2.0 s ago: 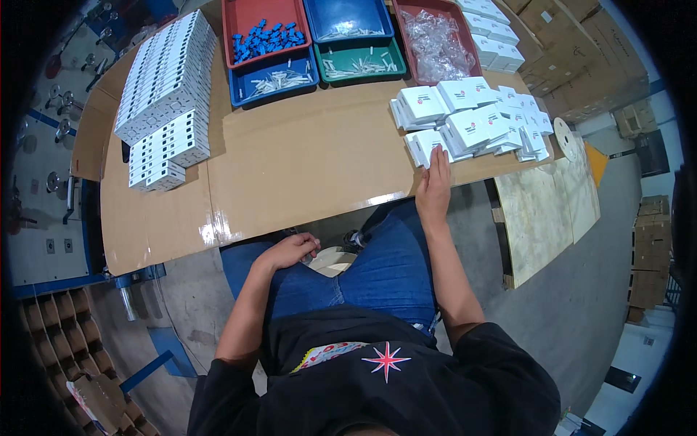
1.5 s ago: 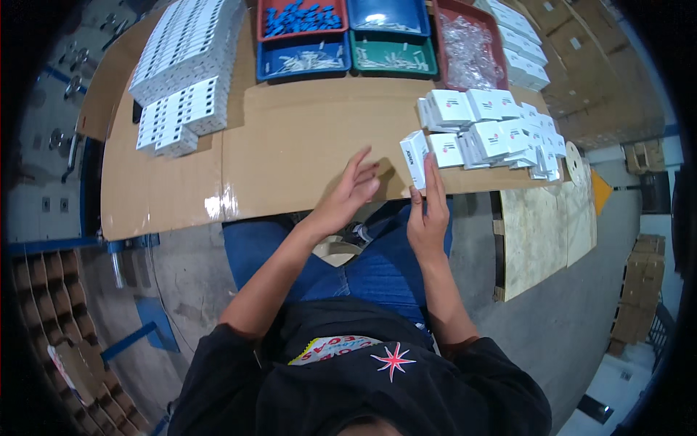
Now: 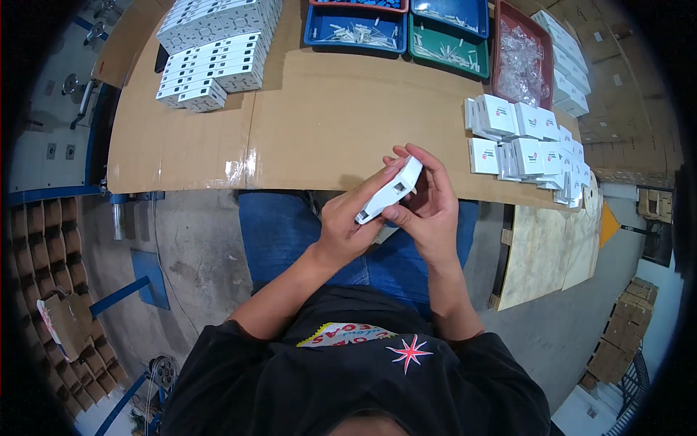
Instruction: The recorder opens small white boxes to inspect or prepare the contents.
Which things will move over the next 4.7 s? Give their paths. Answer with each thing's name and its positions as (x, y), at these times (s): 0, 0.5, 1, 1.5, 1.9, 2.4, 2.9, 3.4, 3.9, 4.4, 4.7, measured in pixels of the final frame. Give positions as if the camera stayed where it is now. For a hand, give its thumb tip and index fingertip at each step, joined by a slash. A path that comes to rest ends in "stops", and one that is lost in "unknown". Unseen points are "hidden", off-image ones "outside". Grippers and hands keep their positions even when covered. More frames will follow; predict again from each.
small white plastic box with logo: (390, 191) (391, 180) (387, 213) (394, 228) (385, 234) (371, 225) (345, 186) (359, 174) (381, 210) (378, 218) (376, 222)
left hand: (387, 212)/(391, 167) (396, 221)/(399, 169) (394, 232)/(411, 170) (406, 240)/(419, 184) (398, 241)/(412, 192) (388, 244)/(392, 179) (344, 189)/(353, 135) (381, 198)/(379, 165) (362, 221)/(384, 174) (368, 221)/(384, 176) (367, 225)/(386, 181)
right hand: (381, 213)/(409, 145) (412, 192)/(402, 149) (380, 245)/(385, 176) (382, 270)/(376, 207) (374, 272)/(367, 206) (395, 220)/(380, 182) (380, 217)/(377, 185) (386, 198)/(372, 188) (373, 242)/(385, 183) (369, 254)/(370, 192) (367, 258)/(371, 192)

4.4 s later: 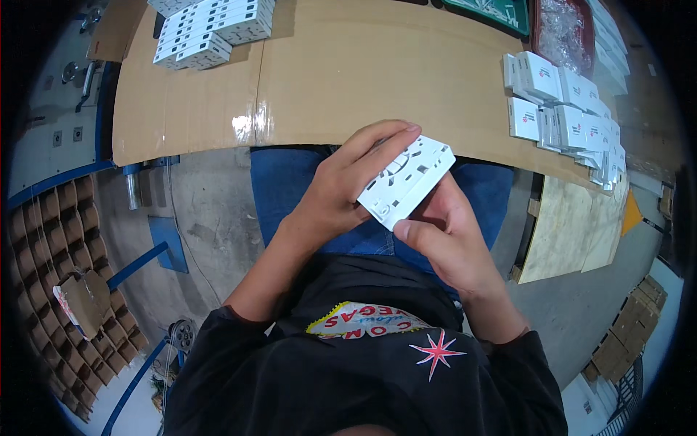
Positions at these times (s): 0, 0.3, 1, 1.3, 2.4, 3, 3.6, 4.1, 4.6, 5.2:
small white plastic box with logo: (407, 181) (405, 186) (384, 176) (380, 200) (385, 225) (385, 172) (388, 187) (386, 191) (377, 189) (378, 180)
left hand: (395, 184)/(416, 131) (394, 188)/(419, 136) (396, 213)/(397, 124) (407, 241)/(412, 140) (406, 271)/(415, 187) (413, 239)/(404, 113) (400, 230)/(413, 135) (398, 262)/(406, 148) (399, 267)/(396, 135) (313, 142)/(402, 134)
right hand: (396, 226)/(399, 149) (392, 229)/(399, 149) (396, 209)/(395, 134) (400, 205)/(398, 140) (410, 203)/(381, 172) (395, 202)/(383, 159) (397, 226)/(371, 168) (390, 229)/(369, 185) (389, 218)/(372, 160) (411, 181)/(420, 146)

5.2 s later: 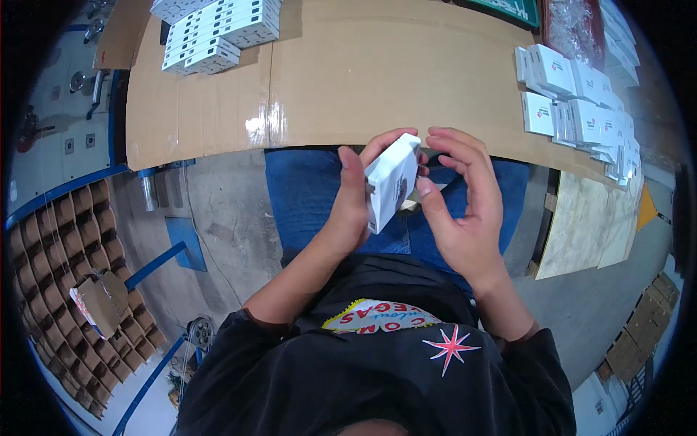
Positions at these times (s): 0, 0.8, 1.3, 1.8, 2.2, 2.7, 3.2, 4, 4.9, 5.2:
small white plastic box with logo: (392, 181) (433, 201) (435, 209) (430, 208) (424, 187) (411, 190) (412, 218) (395, 192) (401, 187) (401, 189)
left hand: (325, 146)/(415, 133) (410, 161)/(443, 152) (421, 163)/(453, 190) (407, 162)/(446, 194) (384, 175)/(437, 151) (403, 209)/(417, 138) (440, 265)/(433, 173) (428, 286)/(395, 138) (392, 250)/(407, 147) (396, 246)/(406, 149)
right hand: (424, 182)/(433, 146) (469, 175)/(442, 180) (452, 164)/(436, 177) (436, 167)/(428, 182) (468, 156)/(450, 144) (428, 174)/(416, 145) (437, 197)/(411, 164) (427, 192)/(419, 136) (393, 223)/(383, 182) (382, 222)/(378, 186)

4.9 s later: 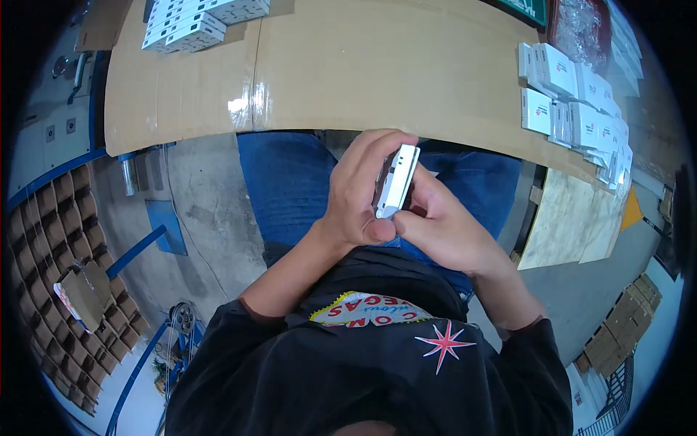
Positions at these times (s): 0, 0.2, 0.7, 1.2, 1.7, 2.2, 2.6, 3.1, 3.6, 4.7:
small white plastic box with logo: (395, 181) (395, 183) (391, 189) (363, 160) (401, 152) (386, 182) (386, 197) (390, 200) (388, 207) (381, 175)
left hand: (386, 252)/(403, 138) (391, 247)/(402, 140) (378, 257)/(398, 142) (268, 135)/(361, 105) (397, 171)/(371, 108) (414, 220)/(386, 119) (404, 247)/(396, 138) (389, 244)/(410, 155) (389, 256)/(405, 165) (357, 226)/(386, 126)
right hand: (385, 218)/(375, 174) (373, 217)/(370, 178) (379, 225)/(367, 171) (395, 217)/(407, 138) (405, 194)/(402, 139) (405, 173)/(394, 157) (412, 168)/(396, 148) (414, 170)/(397, 148) (407, 167)/(380, 160) (375, 212)/(377, 142)

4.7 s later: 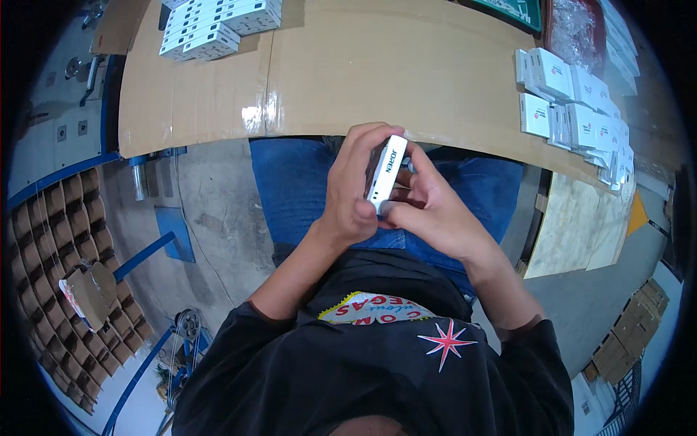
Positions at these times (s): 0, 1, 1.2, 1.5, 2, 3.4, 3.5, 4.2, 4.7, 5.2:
small white plastic box with logo: (387, 174) (375, 182) (376, 183) (381, 185) (375, 164) (385, 162) (385, 166) (405, 152) (387, 184) (392, 199)
left hand: (365, 215)/(391, 130) (336, 210)/(382, 136) (332, 208)/(384, 137) (346, 205)/(388, 143) (312, 112)/(375, 116) (371, 165)/(382, 121) (361, 148)/(382, 116) (407, 169)/(391, 102) (395, 226)/(393, 136) (404, 235)/(405, 160)
right hand: (382, 209)/(384, 146) (383, 185)/(382, 141) (381, 191)/(384, 139) (384, 192)/(385, 146) (379, 216)/(390, 128) (385, 173)/(393, 126) (389, 167)/(391, 120) (397, 172)/(410, 115) (398, 165)/(393, 130) (407, 175)/(394, 153)

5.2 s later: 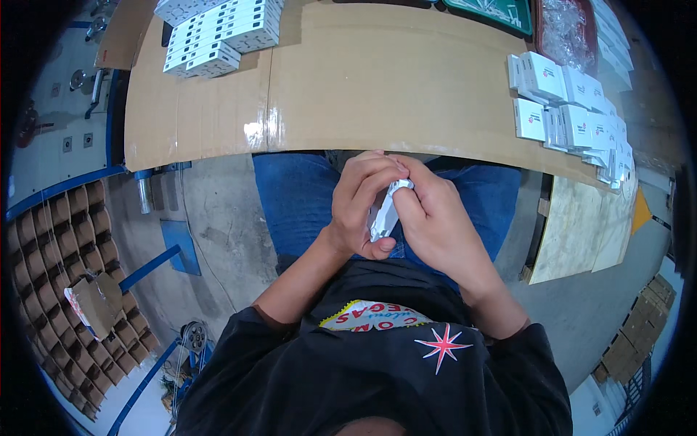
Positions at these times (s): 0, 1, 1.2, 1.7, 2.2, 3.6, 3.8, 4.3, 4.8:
small white plastic box with logo: (388, 209) (385, 176) (389, 174) (392, 170) (385, 172) (376, 169) (370, 166) (376, 168) (376, 167)
left hand: (400, 244)/(399, 171) (382, 172)/(378, 129) (391, 179)/(382, 130) (392, 192)/(394, 145) (394, 191)/(386, 146) (342, 148)/(376, 132) (338, 151)/(367, 130) (339, 149)/(373, 128) (360, 154)/(379, 132)
right hand: (401, 186)/(389, 165) (390, 206)/(385, 144) (399, 199)/(392, 145) (399, 199)/(400, 158) (392, 205)/(387, 157) (414, 180)/(405, 179) (438, 201)/(425, 204) (383, 192)/(392, 131) (382, 208)/(381, 135)

